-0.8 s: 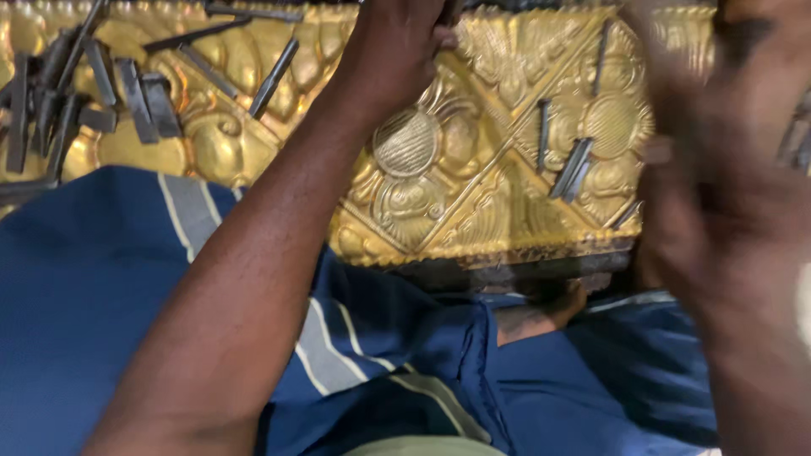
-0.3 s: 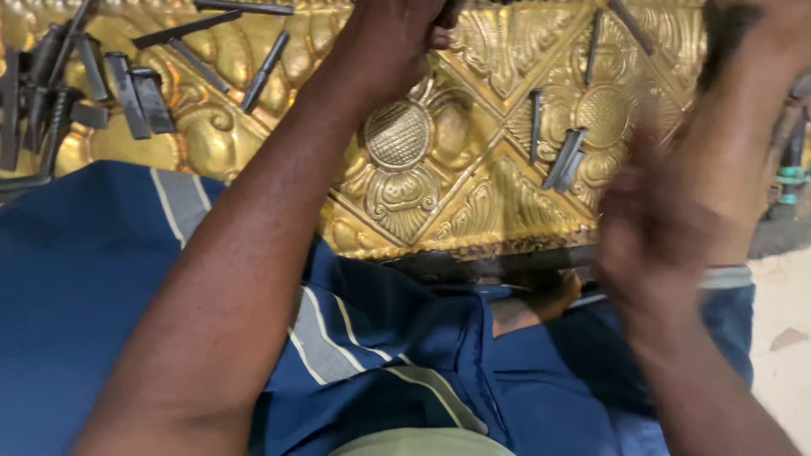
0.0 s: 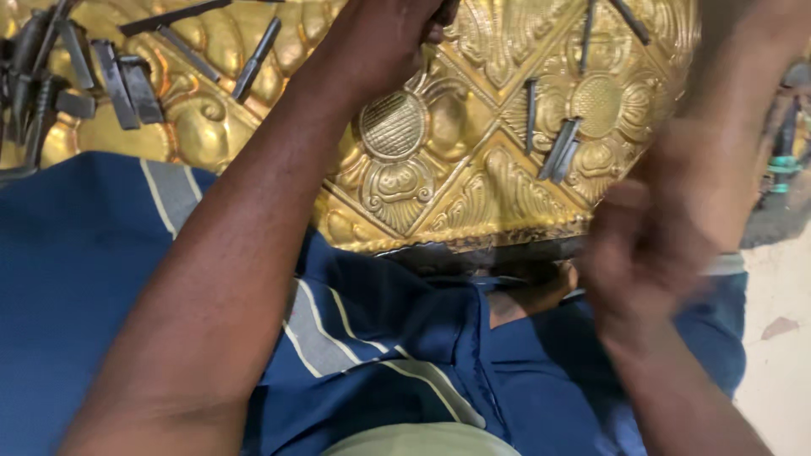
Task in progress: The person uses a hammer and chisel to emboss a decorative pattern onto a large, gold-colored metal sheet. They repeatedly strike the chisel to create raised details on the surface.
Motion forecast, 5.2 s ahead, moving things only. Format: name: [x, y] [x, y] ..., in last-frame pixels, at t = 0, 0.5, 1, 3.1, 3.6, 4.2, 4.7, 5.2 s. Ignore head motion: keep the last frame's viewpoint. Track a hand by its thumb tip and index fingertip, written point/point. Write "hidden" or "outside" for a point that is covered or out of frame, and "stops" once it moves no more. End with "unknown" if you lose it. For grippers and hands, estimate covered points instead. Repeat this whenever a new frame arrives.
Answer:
wooden-handled hammer: [637, 135] [626, 125] [580, 118] [518, 109] [561, 125] [505, 143] [503, 153] [501, 168]
slim dark steel chisel: [442, 13] hidden hidden hidden hidden outside outside [145, 16]
right hand: [598, 172]/[626, 122] [593, 196]/[638, 150] [564, 198]/[608, 150] [528, 198]/[568, 152] [535, 200]/[564, 154] [492, 194]/[513, 150] [487, 190]/[507, 150] [487, 199]/[506, 159]

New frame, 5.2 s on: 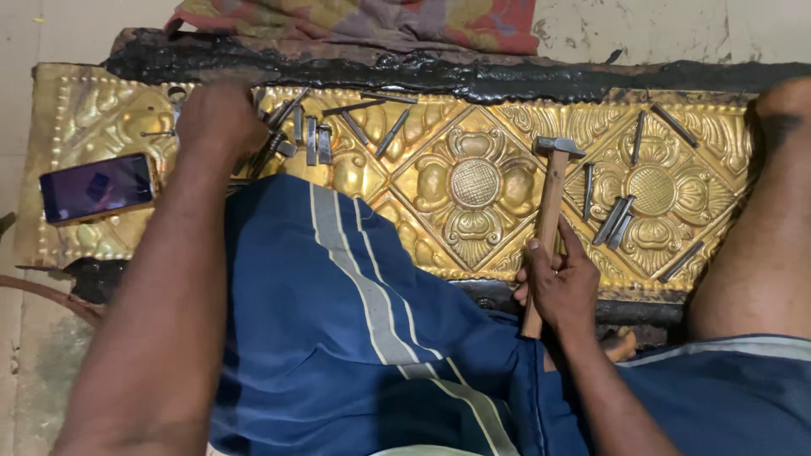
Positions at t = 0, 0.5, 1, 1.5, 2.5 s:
wooden-handled hammer: [549, 222] [553, 224] [553, 218] [553, 189] [697, 129]
slim dark steel chisel: [322, 98] [239, 151] stops
wide flat steel chisel: [324, 144] [350, 118] [379, 88] [441, 98] [443, 102]
left hand: [253, 124]/[253, 101] [337, 143]/[324, 121] [393, 99]/[380, 77] [444, 106]/[451, 80] [453, 111]/[445, 79]
right hand: [532, 244]/[556, 217] [538, 243]/[560, 217] [538, 244]/[556, 216] [544, 231]/[539, 220] [556, 187]/[565, 130]

